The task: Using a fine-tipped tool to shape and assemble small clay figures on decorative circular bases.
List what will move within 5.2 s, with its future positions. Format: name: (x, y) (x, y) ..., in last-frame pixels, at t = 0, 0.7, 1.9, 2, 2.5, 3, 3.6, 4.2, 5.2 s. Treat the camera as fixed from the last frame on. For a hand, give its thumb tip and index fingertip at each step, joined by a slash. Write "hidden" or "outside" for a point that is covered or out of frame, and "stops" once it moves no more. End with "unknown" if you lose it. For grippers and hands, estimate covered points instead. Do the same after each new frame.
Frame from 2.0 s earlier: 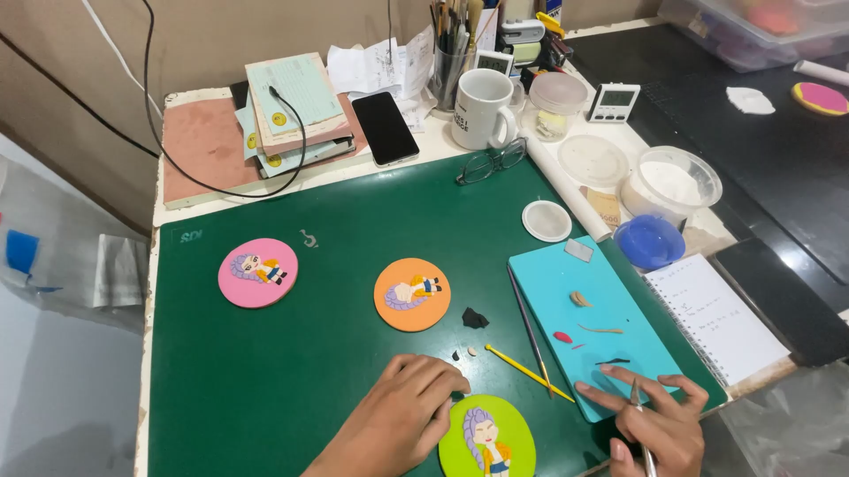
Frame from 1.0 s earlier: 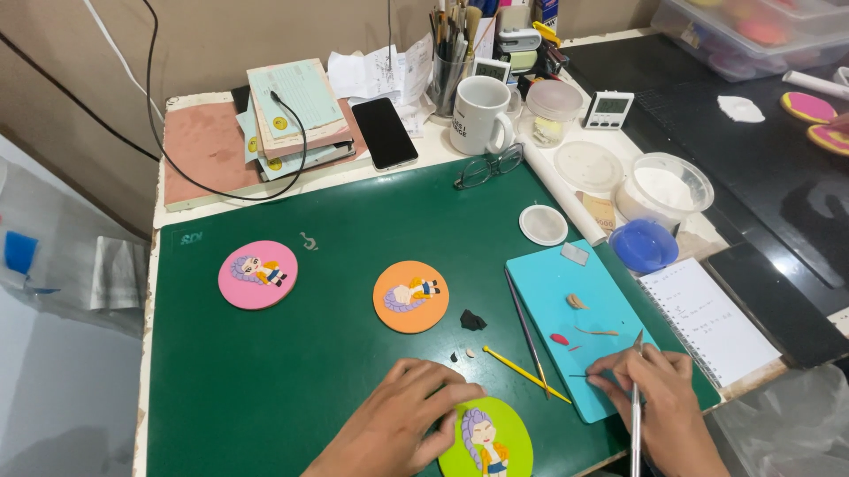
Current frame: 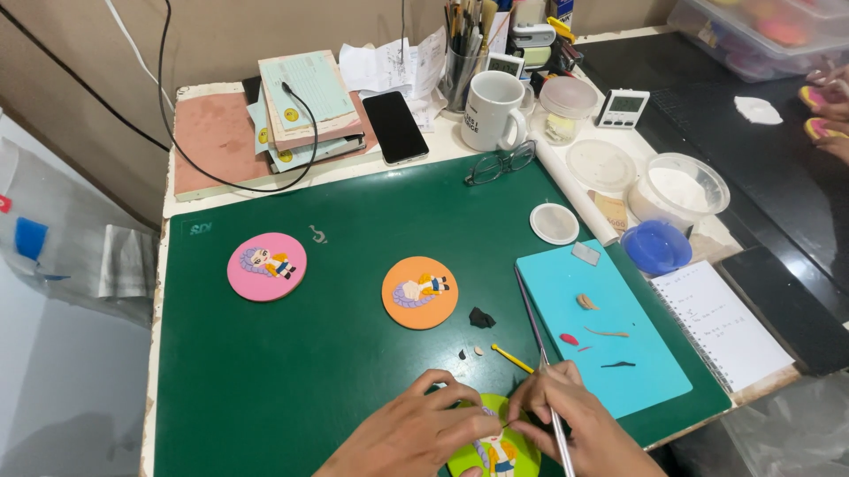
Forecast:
silver craft knife: (557, 427) (557, 427) (552, 431) (551, 431) (598, 439) (571, 455) (565, 455) stops
left hand: (489, 466)/(496, 434) (492, 459)/(497, 435) (486, 446)/(494, 437) stops
right hand: (510, 421)/(551, 423) (514, 414)/(552, 419) (505, 430)/(546, 430) (505, 433)/(547, 431) (555, 417)/(549, 412) (537, 428)/(537, 441) (539, 438)/(539, 448) (536, 443)/(537, 450) (538, 446)/(538, 452)

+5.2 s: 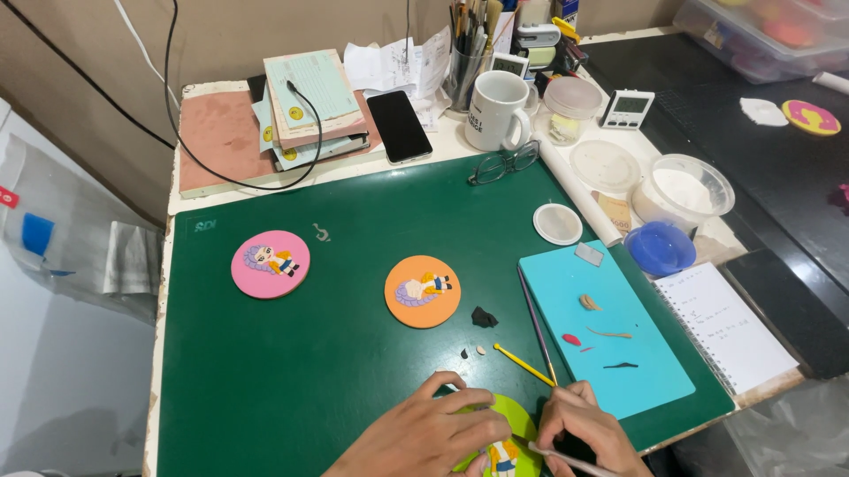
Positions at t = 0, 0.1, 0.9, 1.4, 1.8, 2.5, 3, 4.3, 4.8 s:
silver craft knife: (565, 458) (565, 458) (566, 458) (566, 458) (566, 460) (536, 463) (544, 461) (534, 461) (542, 460)
left hand: (491, 449)/(500, 437) (490, 449)/(500, 437) (488, 446)/(497, 436) (486, 448)/(497, 437) (487, 447)/(496, 437) (466, 434)/(481, 421) (468, 431)/(471, 428) (465, 432)/(467, 436) (459, 428)/(470, 433)
right hand: (540, 446)/(540, 453) (539, 446)/(542, 453) (534, 445)/(542, 456) (532, 448)/(541, 456) (536, 449)/(540, 458) (520, 459)/(522, 463) (522, 449)/(528, 460) (517, 452)/(516, 462) (517, 450)/(517, 461)

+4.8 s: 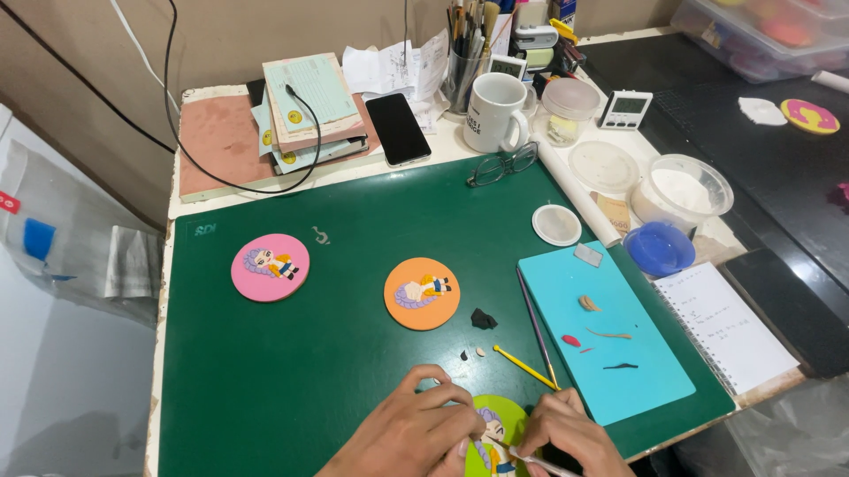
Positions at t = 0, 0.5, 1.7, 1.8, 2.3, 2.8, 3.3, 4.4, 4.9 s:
left hand: (458, 431)/(470, 436) (467, 434)/(464, 445) (473, 429)/(469, 430) stops

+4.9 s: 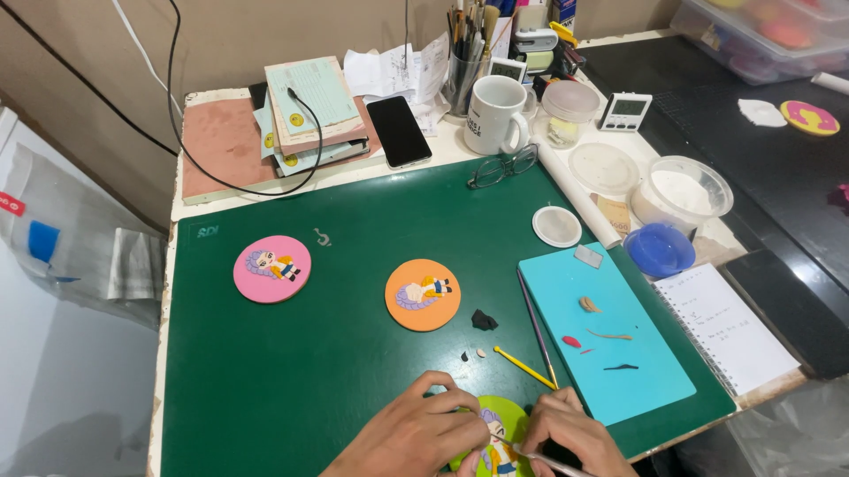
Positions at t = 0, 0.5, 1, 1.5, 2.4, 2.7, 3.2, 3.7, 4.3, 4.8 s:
silver craft knife: (549, 460) (549, 460) (536, 461) (535, 462) (538, 461) (538, 461) (552, 459) (600, 439) (655, 430) (648, 427)
right hand: (515, 451)/(527, 460) (522, 453)/(527, 460) (520, 446)/(522, 464) (515, 447)/(521, 462) (518, 451)/(523, 464) (514, 453)/(523, 462) (525, 454)/(530, 463) (582, 425)/(565, 406) (630, 400)/(625, 410) (623, 397)/(605, 406)

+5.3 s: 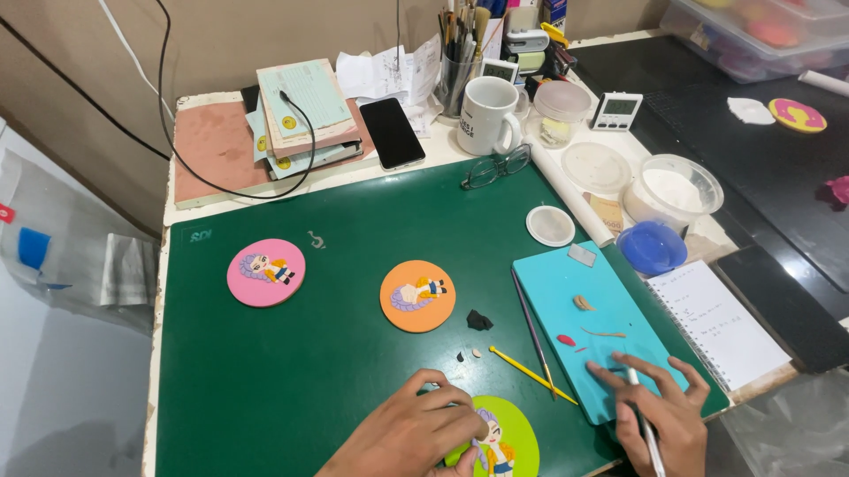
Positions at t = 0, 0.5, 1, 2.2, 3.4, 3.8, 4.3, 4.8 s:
silver craft knife: (645, 424) (640, 418) (655, 416) (643, 429) (640, 425) (667, 436) (642, 431) (655, 431)
tapered black clay strip: (613, 370) (610, 366) (603, 370) (613, 372) (606, 372) (606, 372) (608, 374) (596, 371)
left hand: (477, 439)/(477, 432) (476, 441)/(477, 431) (468, 431)/(475, 425) stops
right hand: (618, 393)/(593, 397) (606, 392)/(608, 408) (652, 395)/(616, 363) (624, 411)/(604, 415) (619, 398)/(603, 391) (651, 406)/(616, 389) (613, 421)/(613, 441) (635, 405)/(610, 419)

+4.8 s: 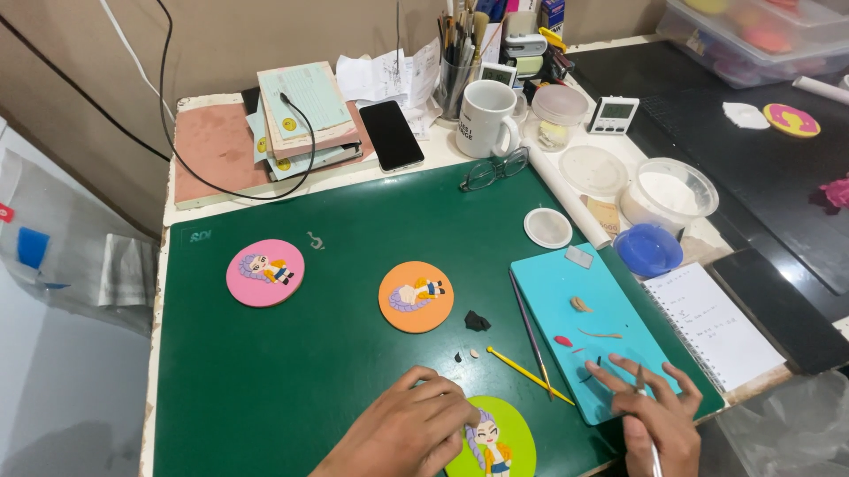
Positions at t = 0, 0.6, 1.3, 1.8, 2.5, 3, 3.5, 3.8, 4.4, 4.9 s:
silver craft knife: (650, 431) (627, 434) (624, 436) (624, 436) (628, 436) (591, 451) (555, 437) (555, 438) (554, 438) (580, 439)
left hand: (462, 431)/(468, 424) (464, 431)/(470, 423) (467, 435)/(470, 423) (467, 436)/(470, 424) (465, 434)/(469, 424) (476, 448)/(460, 433) (468, 450)/(461, 435) (469, 463)/(464, 442) (481, 454)/(468, 437) (479, 453)/(466, 444)
right hand: (630, 404)/(606, 419) (607, 406)/(606, 403) (598, 411)/(600, 416) (599, 410)/(601, 416) (602, 411)/(602, 416) (544, 437)/(537, 420) (498, 437)/(496, 437) (497, 440)/(494, 439) (496, 442)/(494, 440) (520, 440)/(514, 438)

